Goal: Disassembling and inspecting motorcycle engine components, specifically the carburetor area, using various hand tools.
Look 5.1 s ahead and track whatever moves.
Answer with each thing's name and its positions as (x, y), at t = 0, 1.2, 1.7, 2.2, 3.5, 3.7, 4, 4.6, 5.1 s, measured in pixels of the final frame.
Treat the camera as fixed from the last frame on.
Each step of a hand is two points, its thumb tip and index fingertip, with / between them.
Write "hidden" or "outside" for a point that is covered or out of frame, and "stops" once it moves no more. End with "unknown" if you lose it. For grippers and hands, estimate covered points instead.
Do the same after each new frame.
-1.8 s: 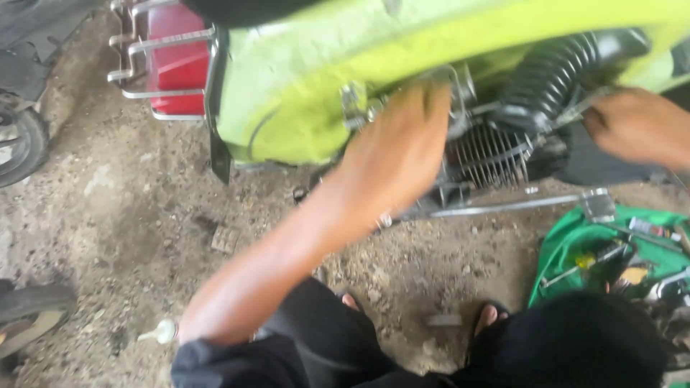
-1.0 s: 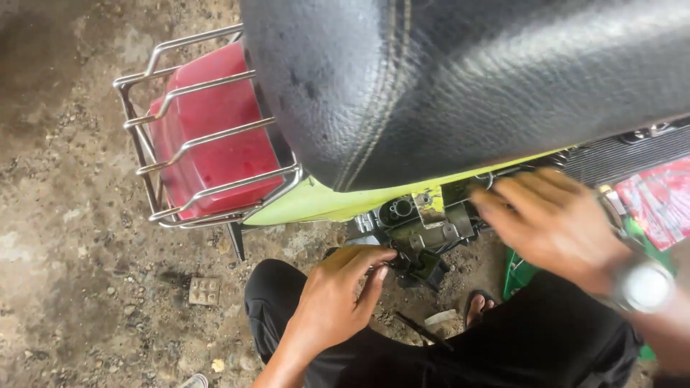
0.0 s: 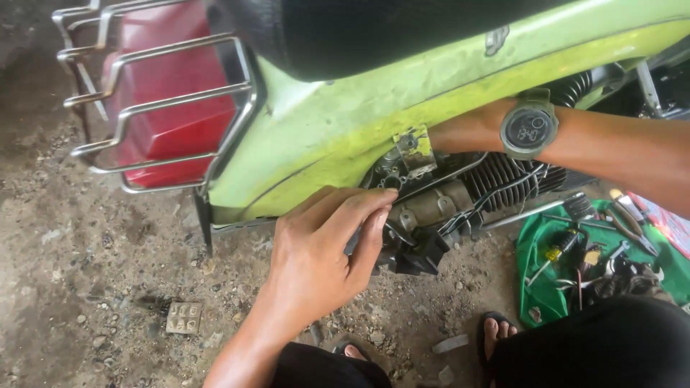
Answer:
left hand: (381, 213)/(388, 193) (372, 246)/(383, 223) (536, 289)/(560, 274) (597, 265)/(592, 262) (443, 142)/(451, 130) (435, 138)/(433, 135) (431, 133)/(429, 136) (412, 126)/(409, 135) (412, 128)/(402, 141)
right hand: (468, 135)/(443, 127) (430, 155)/(414, 149) (668, 236)/(669, 224) (574, 267)/(569, 264) (504, 110)/(504, 109) (493, 115)/(492, 123) (446, 105)/(447, 112) (473, 103)/(466, 115) (511, 110)/(498, 90)

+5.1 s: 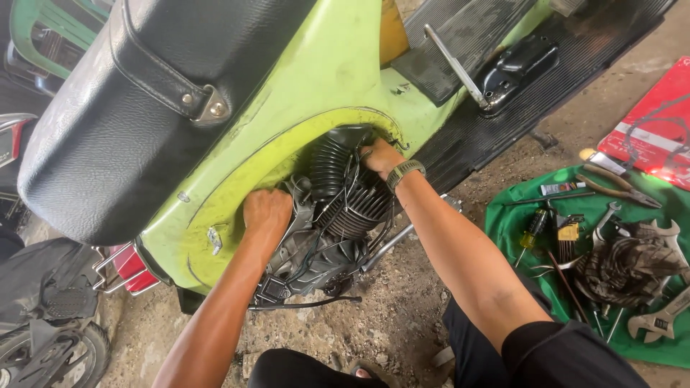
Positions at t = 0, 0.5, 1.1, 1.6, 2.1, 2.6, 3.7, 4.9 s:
left hand: (277, 201)/(278, 209) (265, 205)/(265, 211) (266, 204)/(267, 208) (268, 200)/(270, 202) (269, 205)/(272, 206) (273, 205)/(275, 204) (286, 204)/(288, 198) (284, 209)/(289, 197)
right hand: (360, 153)/(354, 140) (360, 162)/(353, 156) (355, 152)/(362, 157) (360, 146)/(358, 141) (364, 142)/(360, 140) (364, 148)/(361, 149) (364, 140)/(367, 144) (363, 156)/(365, 150)

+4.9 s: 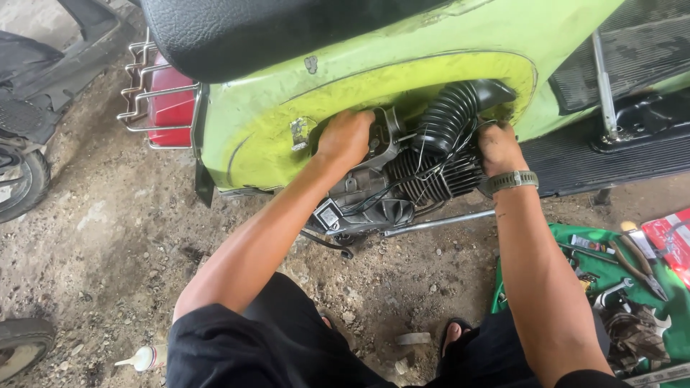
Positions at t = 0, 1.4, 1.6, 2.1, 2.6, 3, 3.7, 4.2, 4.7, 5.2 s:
steel L-shaped wrench: hidden hidden hidden hidden hidden hidden hidden hidden (417, 131) (405, 122)
left hand: (359, 136)/(368, 127) (352, 123)/(356, 130) (353, 122)/(359, 128) (354, 111)/(364, 118) (363, 114)/(379, 112) (357, 110)/(373, 108) (347, 102)/(361, 98) (345, 97)/(358, 97) (364, 102)/(372, 102) (368, 111)/(357, 82)
right hand: (469, 122)/(468, 117) (475, 119)/(470, 114) (473, 121)/(469, 115) (478, 125)/(471, 122) (478, 126)/(472, 127) (483, 121)/(478, 124) (485, 120)/(485, 127) (489, 121)/(494, 130) (436, 136)/(442, 132) (383, 119)/(391, 130)

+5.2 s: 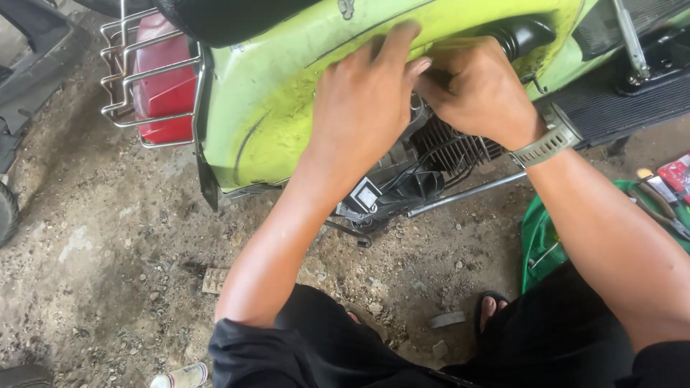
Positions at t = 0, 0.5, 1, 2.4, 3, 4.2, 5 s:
steel L-shaped wrench: (446, 77) (433, 65) (423, 75) (412, 69) (411, 86) (418, 100) (431, 66)
dark metal socket: hidden hidden (401, 94) (395, 84) (394, 99) (403, 111) (393, 90)
left hand: (415, 63)/(406, 26) (408, 121)/(400, 74) (395, 105)/(404, 87) (381, 114)/(381, 80) (392, 107)/(394, 89) (401, 116)/(408, 103) (387, 100)/(390, 82)
right hand: (422, 76)/(434, 87) (425, 77)/(418, 77) (421, 82)/(411, 79) (412, 69)/(415, 61) (412, 77)/(401, 82) (426, 82)/(414, 92) (438, 38)/(434, 59)

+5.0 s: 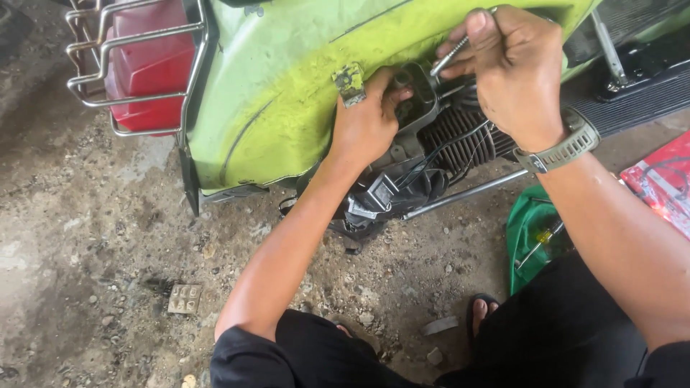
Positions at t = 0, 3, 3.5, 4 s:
dark metal socket: (402, 81) (392, 65) (396, 70) (395, 70)
left hand: (395, 92)/(399, 72) (393, 75)/(401, 55) stops

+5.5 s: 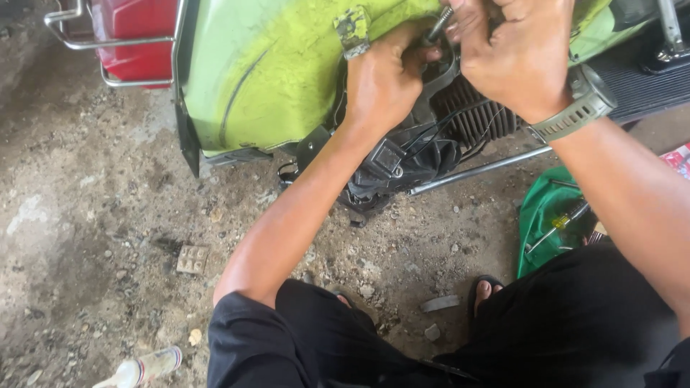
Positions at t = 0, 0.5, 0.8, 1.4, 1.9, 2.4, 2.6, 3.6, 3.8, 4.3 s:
steel L-shaped wrench: hidden (440, 12) (443, 19) (457, 36) (452, 43) (456, 51) (455, 49) (419, 17) hidden hidden
dark metal socket: (428, 41) (421, 35) (426, 42) (429, 53) hidden hidden hidden (397, 36) (389, 47) hidden
left hand: (422, 50)/(430, 19) (406, 60)/(422, 37) (415, 60)/(426, 31) (415, 62)/(428, 49) (421, 64)/(423, 56) (421, 68)/(421, 61) (417, 68)/(417, 65) (393, 54)/(394, 26) (386, 63)/(386, 50) (318, 123)/(318, 93)

